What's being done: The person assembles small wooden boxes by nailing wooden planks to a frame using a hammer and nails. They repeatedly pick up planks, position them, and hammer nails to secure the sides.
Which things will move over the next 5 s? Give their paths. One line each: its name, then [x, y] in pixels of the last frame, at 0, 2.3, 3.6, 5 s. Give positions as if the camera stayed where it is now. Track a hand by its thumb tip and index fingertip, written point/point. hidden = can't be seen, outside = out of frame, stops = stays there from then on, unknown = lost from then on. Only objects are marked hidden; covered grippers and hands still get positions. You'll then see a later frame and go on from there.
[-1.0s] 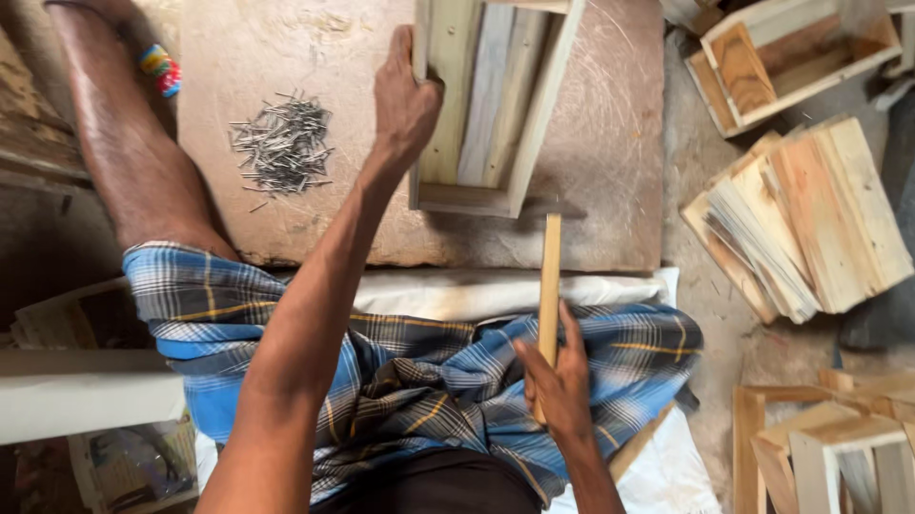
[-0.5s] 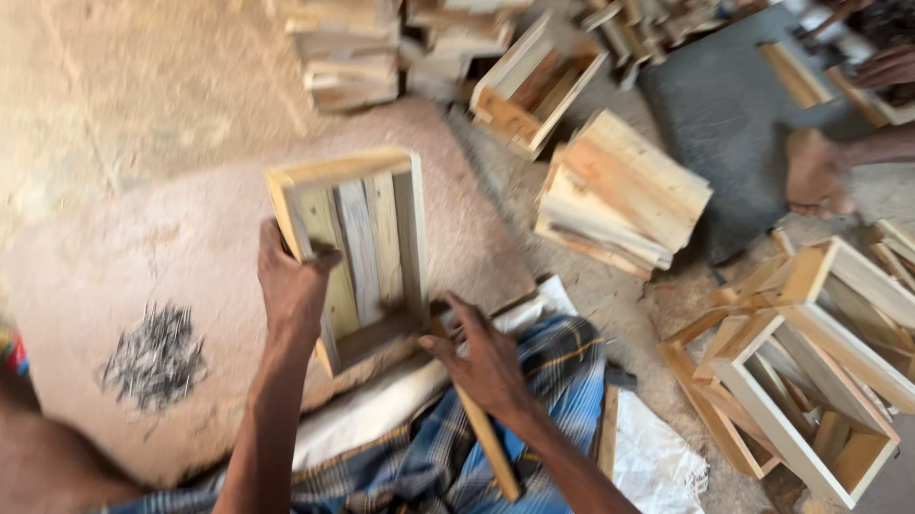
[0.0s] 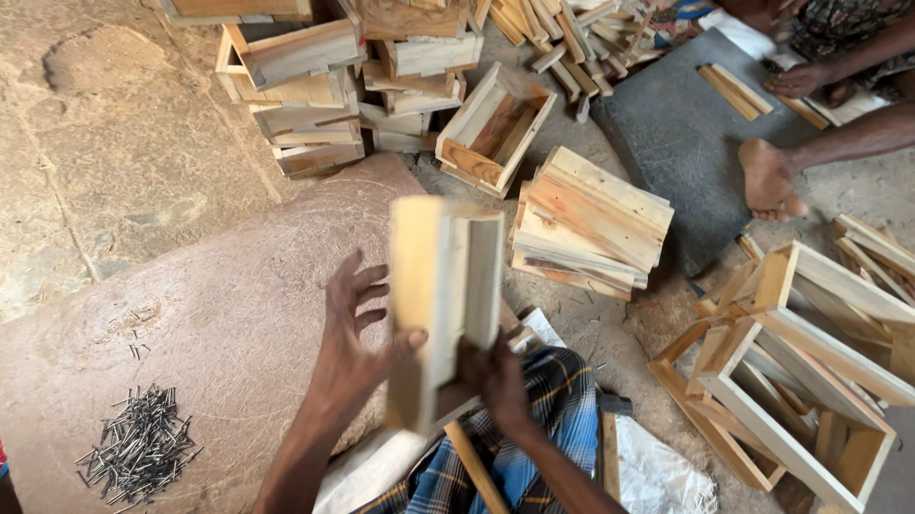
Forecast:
wooden-handled hammer: [469, 460] [469, 460] [469, 460] [278, 299]
wooden box with slatted bottom: [446, 311] [510, 111] stops
open rectangular wooden frame: [841, 317] [725, 282] [312, 315] [331, 316]
left hand: [414, 332]/[350, 259] [336, 398]/[328, 388] [298, 358]/[271, 327] [334, 291]/[325, 288]
right hand: [476, 346]/[478, 336] [660, 346]/[685, 318] [450, 480]/[457, 409] [347, 362]/[305, 320]

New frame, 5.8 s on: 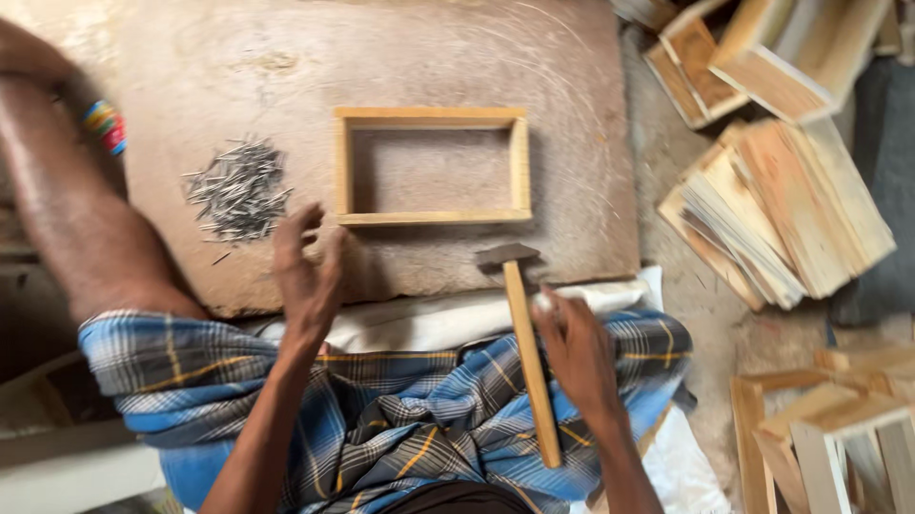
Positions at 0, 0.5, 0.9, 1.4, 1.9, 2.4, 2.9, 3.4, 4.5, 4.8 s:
open rectangular wooden frame: [432, 166] [432, 166] [432, 166] [432, 166] [432, 166] [432, 166] [439, 204] [437, 204] stops
orange and yellow plank panel: [815, 200] [815, 200] [809, 195] [611, 187] [479, 213] [440, 152] [433, 144] [426, 142] [429, 138] [418, 149]
left hand: [338, 233]/[320, 208] [329, 245]/[319, 234] [332, 239]/[325, 229] [427, 244]/[423, 226] [448, 244]/[449, 232] [406, 209]/[428, 238] [362, 208]/[349, 172] [348, 203]/[347, 202] [363, 120]/[351, 74] [250, 186]/[231, 165]
right hand: [536, 311]/[545, 290] [761, 226]/[826, 208] [805, 282]/[827, 250] [677, 255]/[674, 254] [550, 260]/[539, 251] [532, 200]/[550, 169] [512, 206]/[519, 173] [516, 204]/[515, 180] [514, 198]/[518, 180] [509, 198]/[512, 181]

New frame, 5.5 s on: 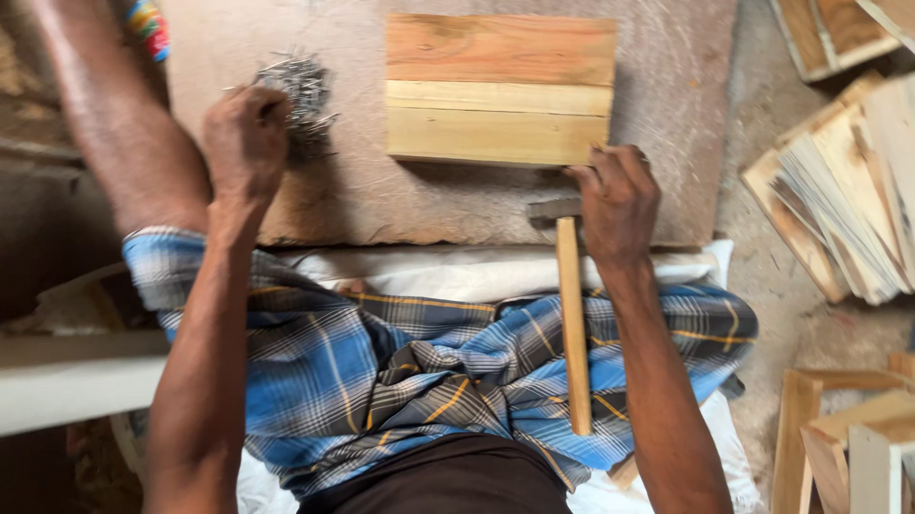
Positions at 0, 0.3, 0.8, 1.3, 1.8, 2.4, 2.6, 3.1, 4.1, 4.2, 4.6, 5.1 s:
wooden-handled hammer: [573, 310] [573, 310] [573, 310] [580, 306] [588, 230] [782, 285] [574, 214] [578, 225] [691, 369] stops
orange and yellow plank panel: [499, 90] [499, 90] [499, 90] [499, 90] [499, 90] [499, 90] [499, 90] [499, 90] [533, 121] [514, 138] [478, 97] [493, 77]
left hand: [279, 107]/[284, 99] [371, 108]/[375, 87] [545, 165]/[555, 148] [544, 164]/[540, 150] [536, 160]/[529, 147] [505, 150]/[523, 130] [511, 142]/[525, 122] [515, 142]/[526, 125] [499, 118]/[506, 66] [458, 107]/[436, 108] [414, 203]/[402, 179] [428, 193]/[415, 178]
right hand: [574, 171]/[586, 151] [569, 174]/[588, 156] [581, 166]/[587, 153] [560, 324]/[579, 280] [586, 285]/[611, 232] [678, 310]/[688, 302] [596, 286]/[600, 278] [579, 297]/[601, 248] [542, 294]/[551, 255] [505, 250]/[512, 220] [524, 189]/[541, 179] [532, 186]/[538, 186]

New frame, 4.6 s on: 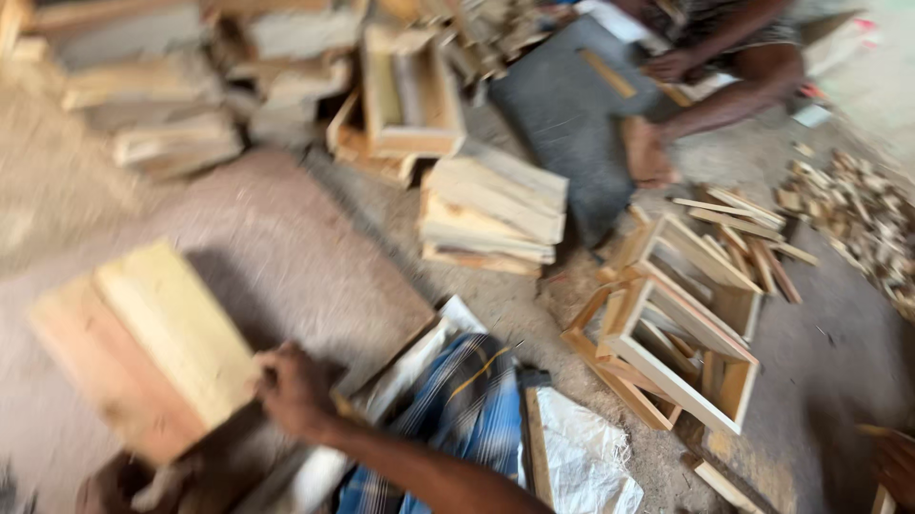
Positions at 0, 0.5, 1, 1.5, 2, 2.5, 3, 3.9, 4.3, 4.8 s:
wooden-handled hammer: [343, 407] [343, 407] [314, 412] [282, 417] [249, 422] [238, 425] [235, 464] outside stops
orange and yellow plank panel: [146, 350] [122, 340] [181, 333] [181, 333] [118, 341] [117, 343] [168, 353] [142, 358] stops
left hand: [183, 465]/[154, 457] [158, 457]/[135, 458] [228, 364]/[198, 364] unknown
right hand: [255, 372]/[265, 352] [249, 369]/[255, 365] [310, 395]/[316, 378] [316, 435]/[323, 403] [307, 434]/[318, 371] [297, 429]/[302, 366] [255, 406]/[258, 401] [244, 387]/[253, 385] [252, 388]/[259, 385] [245, 378]/[254, 372]

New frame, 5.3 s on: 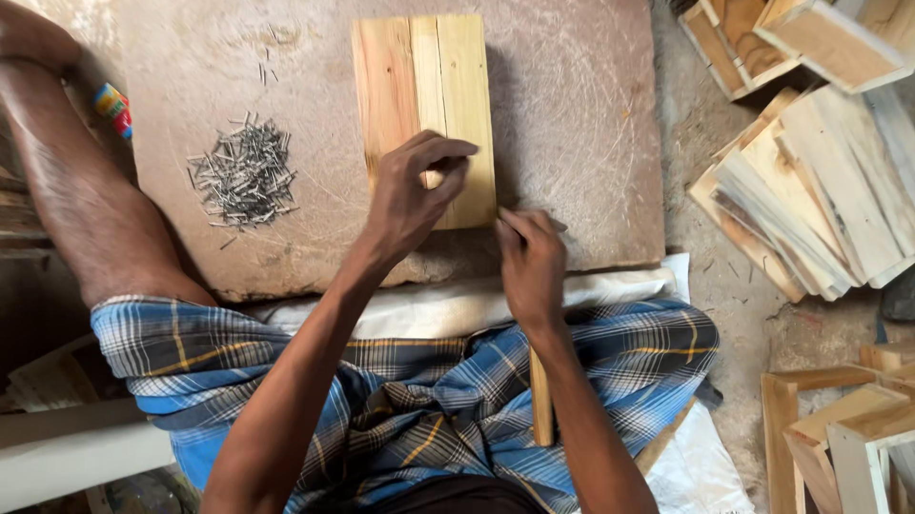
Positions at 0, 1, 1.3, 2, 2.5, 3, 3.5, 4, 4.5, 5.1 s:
wooden-handled hammer: [539, 364] [519, 225] [521, 212] [510, 212] [543, 194] [517, 217] [517, 220] [561, 349] stops
orange and yellow plank panel: [425, 120] [425, 120] [425, 120] [425, 120] [425, 120] [425, 120] [425, 120] [431, 140] [424, 163] [446, 143]
left hand: [458, 168]/[469, 149] [475, 163]/[470, 161] [472, 167]/[466, 154] [439, 221]/[447, 183] [443, 222]/[446, 182] [444, 222]/[446, 181] [439, 219]/[446, 190] [404, 83]/[407, 39] [363, 228]/[344, 175] [371, 208]/[358, 177]
right hand: [501, 224]/[504, 211] [541, 308]/[561, 260] [544, 295]/[562, 253] [540, 298]/[552, 263] [544, 294]/[557, 257] [536, 284]/[550, 244] [523, 298]/[539, 248] [463, 300]/[484, 254] [514, 221]/[525, 171] [541, 216]/[545, 172]

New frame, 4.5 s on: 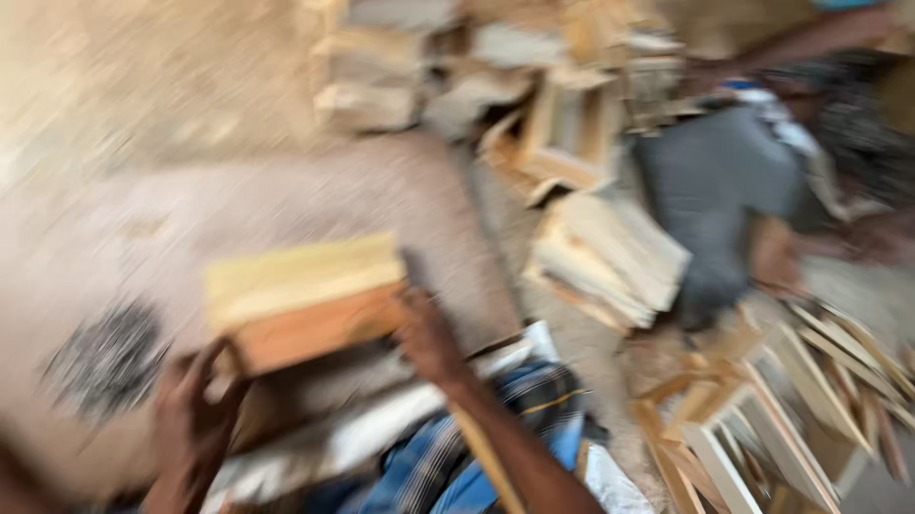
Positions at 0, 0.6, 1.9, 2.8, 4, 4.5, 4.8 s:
wooden-handled hammer: [479, 445] [479, 445] [479, 445] [479, 445] [422, 315] [441, 326] [478, 345]
orange and yellow plank panel: [307, 303] [310, 290] [300, 282] [300, 282] [300, 282] [300, 282] [293, 274]
left hand: [257, 379]/[228, 334] [262, 357]/[244, 332] [91, 308]/[94, 310] [379, 298]/[382, 282] [373, 291]/[363, 286] [359, 297]/[352, 284] [272, 323]/[196, 326]
right hand: [401, 331]/[399, 287] [421, 319]/[413, 284] [425, 289]/[410, 254] [427, 297]/[415, 264] [440, 356]/[440, 315] [447, 369]/[445, 324] [469, 360]/[485, 309]

